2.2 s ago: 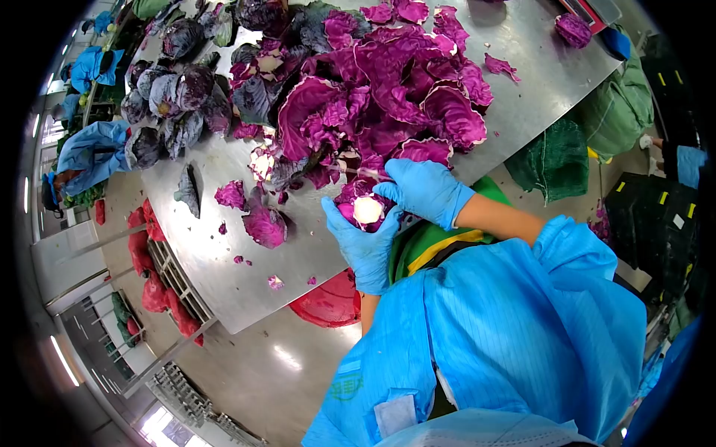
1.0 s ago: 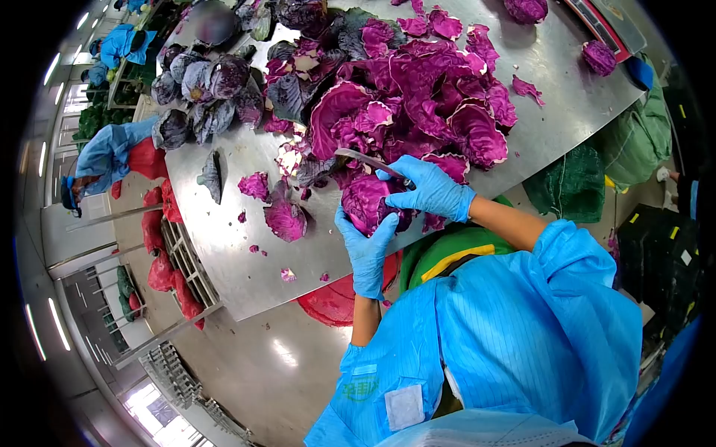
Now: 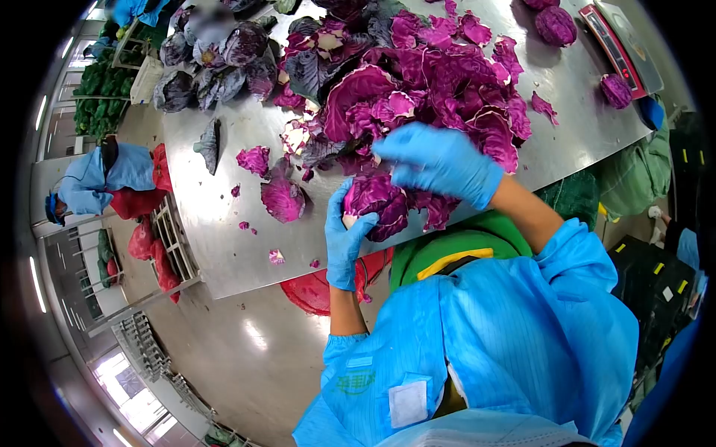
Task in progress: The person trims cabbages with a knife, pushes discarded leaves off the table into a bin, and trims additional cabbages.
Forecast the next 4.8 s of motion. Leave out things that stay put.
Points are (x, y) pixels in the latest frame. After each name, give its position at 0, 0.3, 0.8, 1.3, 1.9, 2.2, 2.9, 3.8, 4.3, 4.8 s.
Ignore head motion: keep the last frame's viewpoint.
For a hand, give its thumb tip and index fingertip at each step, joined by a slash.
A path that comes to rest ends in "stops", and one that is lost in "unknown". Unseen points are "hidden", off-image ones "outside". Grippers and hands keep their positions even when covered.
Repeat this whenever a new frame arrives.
purple cabbage head: (375, 205) (371, 203) (371, 194) (374, 201) (358, 211) (361, 225) (351, 216) (361, 213) (361, 218) (353, 210)
curved knife with wooden handle: (375, 158) (385, 190) (382, 201) (380, 142) (382, 203) (392, 143) (360, 196) (364, 191) (361, 194) (416, 81)
left hand: (378, 215)/(349, 182) (374, 208)/(352, 175) (381, 208)/(353, 170) (374, 225)/(346, 181) (371, 215)/(338, 187) (368, 231)/(335, 198) (371, 225)/(340, 185) (382, 225)/(352, 183) (379, 234)/(352, 187) (362, 226)/(335, 188)
right hand: (396, 181)/(376, 149) (388, 199)/(367, 168) (392, 186)/(375, 160) (401, 163)/(382, 122) (383, 211)/(368, 178) (407, 146)/(411, 141) (374, 208)/(336, 191) (370, 213)/(347, 187) (373, 215)/(363, 199) (400, 136)/(395, 118)

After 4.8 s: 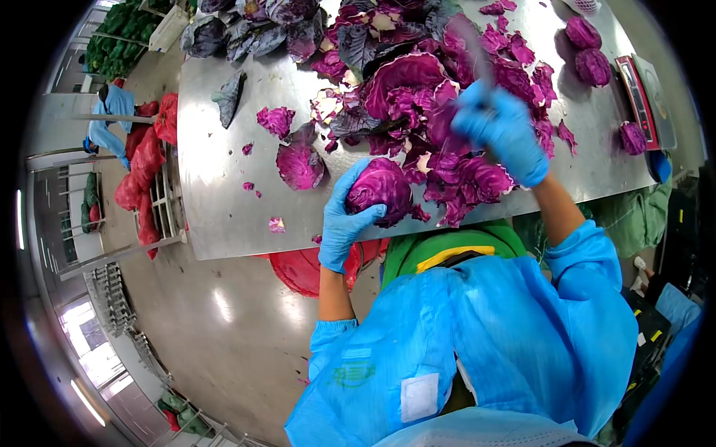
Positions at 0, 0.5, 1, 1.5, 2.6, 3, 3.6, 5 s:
purple cabbage head: (379, 191) (383, 183) (384, 186) (373, 199) (375, 199) (391, 182) (388, 188) (413, 198)
curved knife with wooden handle: (484, 78) (397, 159) (405, 157) (400, 172) (427, 142) (405, 154) (405, 203) (433, 190)
left hand: (387, 209)/(364, 164) (391, 201)/(354, 175) (350, 215)/(353, 214) (388, 218)/(349, 164) (397, 219)/(337, 182) (401, 203)/(357, 167) (415, 203)/(373, 170) (435, 214)/(399, 171)
right hand: (456, 125)/(452, 107) (390, 205)/(387, 150) (395, 187)/(391, 157) (386, 197)/(374, 162) (437, 153)/(444, 146) (403, 187)/(397, 140) (413, 190)/(393, 167) (440, 205)/(436, 186)

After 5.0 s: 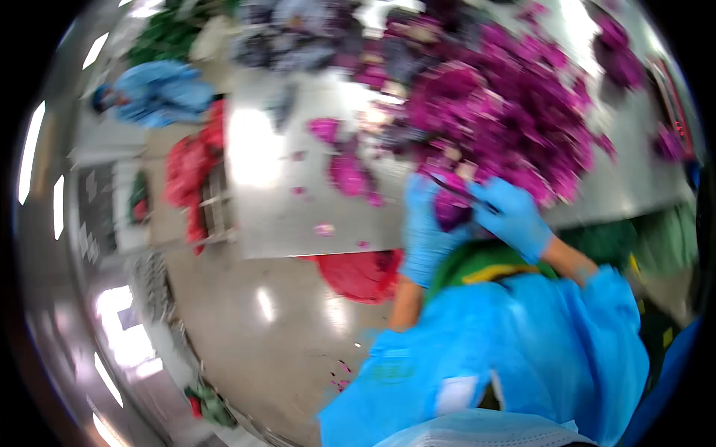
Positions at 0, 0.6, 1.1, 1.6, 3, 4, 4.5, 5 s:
purple cabbage head: (452, 205) (459, 195) (426, 199) (439, 194) (449, 202) (448, 199) (440, 194) (440, 203)
curved knife with wooden handle: (470, 197) (521, 145) (493, 130) (457, 160) (462, 187) (458, 162) (455, 156) (463, 184)
left hand: (473, 221)/(439, 178) (471, 211)/(424, 179) (449, 208)/(401, 184) (463, 208)/(418, 180) (465, 223)/(430, 172) (460, 219)/(430, 162) (448, 223)/(422, 157) (453, 229)/(433, 172)
right hand: (477, 211)/(473, 193) (505, 164)/(499, 161) (476, 150)/(467, 153) (457, 192)/(461, 150) (459, 211)/(446, 172) (461, 191)/(455, 174) (461, 190)/(458, 176) (456, 193)/(456, 186)

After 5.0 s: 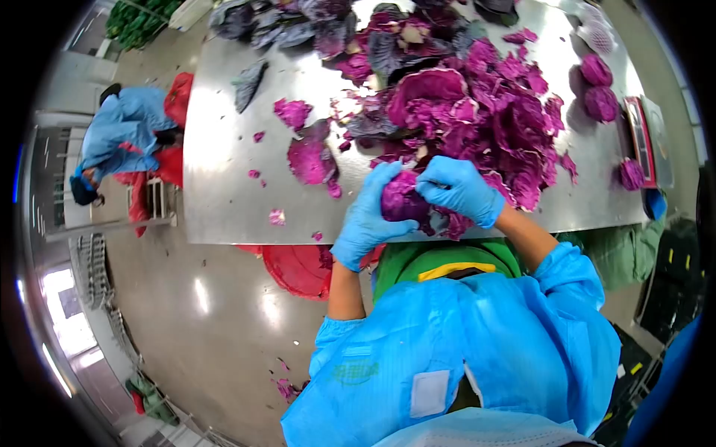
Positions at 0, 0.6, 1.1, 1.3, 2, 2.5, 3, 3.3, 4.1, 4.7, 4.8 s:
purple cabbage head: (404, 198) (391, 198) (393, 195) (401, 197) (408, 187) (410, 188) (396, 183) (393, 183) (398, 198) (406, 198) (398, 195)
curved knife with wooden handle: (431, 181) (420, 169) (409, 178) (438, 150) (411, 191) (415, 207) (431, 181) (432, 187) (451, 190) (428, 172) (431, 163)
left hand: (414, 226)/(400, 166) (407, 228)/(369, 177) (408, 221)/(374, 171) (417, 219)/(377, 164) (425, 211)/(394, 159) (426, 212)/(398, 163) (425, 206)/(364, 167) (422, 206)/(370, 172) (420, 219)/(367, 175) (428, 226)/(384, 165) (416, 217)/(376, 162)
right hand: (422, 189)/(423, 183) (409, 203)/(413, 166) (405, 191)/(401, 169) (421, 164)/(416, 154) (418, 186)/(413, 171) (428, 202)/(422, 188) (419, 217)/(433, 207) (417, 214)/(421, 223) (440, 189)/(441, 173) (415, 188)/(420, 187) (415, 199)/(431, 150)

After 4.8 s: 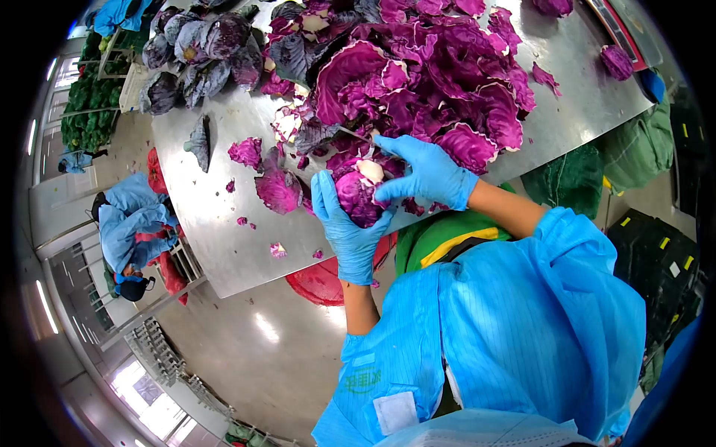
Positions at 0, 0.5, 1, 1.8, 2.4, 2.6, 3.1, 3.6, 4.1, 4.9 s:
purple cabbage head: (361, 196) (350, 189) (360, 203) (372, 210) (370, 217) (371, 217) (374, 207) (376, 205) (385, 223) (412, 237)
curved knife with wooden handle: (380, 149) (354, 173) (356, 186) (356, 183) (367, 209) (369, 203) (401, 196) (389, 180) (414, 78) (414, 78)
left hand: (392, 206)/(324, 175) (380, 201)/(313, 171) (380, 210)/(327, 184) (383, 224)/(354, 180) (379, 231)/(355, 179) (379, 230)/(356, 177) (402, 215)/(331, 198) (406, 217)/(338, 197) (397, 241)/(350, 198) (402, 256)/(406, 196)
right hand: (378, 194)/(376, 135) (367, 176)/(345, 149) (362, 198)/(341, 167) (380, 206)/(357, 187) (382, 204)/(364, 196) (380, 201)/(363, 197) (416, 196)/(393, 168) (399, 181)/(390, 167) (392, 142)/(379, 92) (420, 204)/(413, 185)

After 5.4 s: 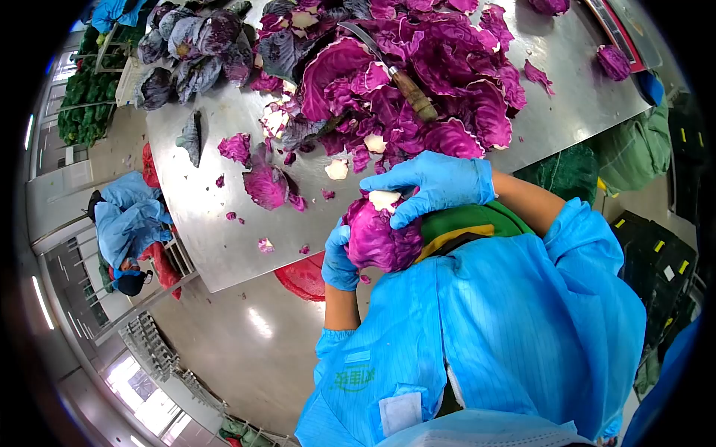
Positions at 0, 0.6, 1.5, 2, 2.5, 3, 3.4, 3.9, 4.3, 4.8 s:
purple cabbage head: (383, 231) (392, 242) (358, 193) (319, 173) (310, 196) (322, 203) (316, 191) (327, 201) stops
curved knife with wooden handle: (394, 72) (394, 72) (388, 70) (374, 66) (374, 66) (366, 45) (380, 46) (428, 60) (414, 32) (404, 79)
left hand: (346, 231)/(370, 204) (380, 250)/(388, 206) (319, 202)/(348, 172) (291, 210)/(307, 168) (296, 206)/(322, 168) (289, 222)/(298, 190) (356, 189)/(271, 193) (359, 232)/(295, 176) (357, 207)/(288, 178) (355, 209)/(282, 197)
right hand: (398, 229)/(364, 185) (427, 234)/(371, 204) (410, 120)/(375, 90) (353, 190)/(335, 129) (365, 116)/(356, 69) (394, 88)/(368, 42) (410, 75)/(384, 35) (417, 78)/(410, 81) (413, 51)/(406, 64) (390, 77)/(382, 95)

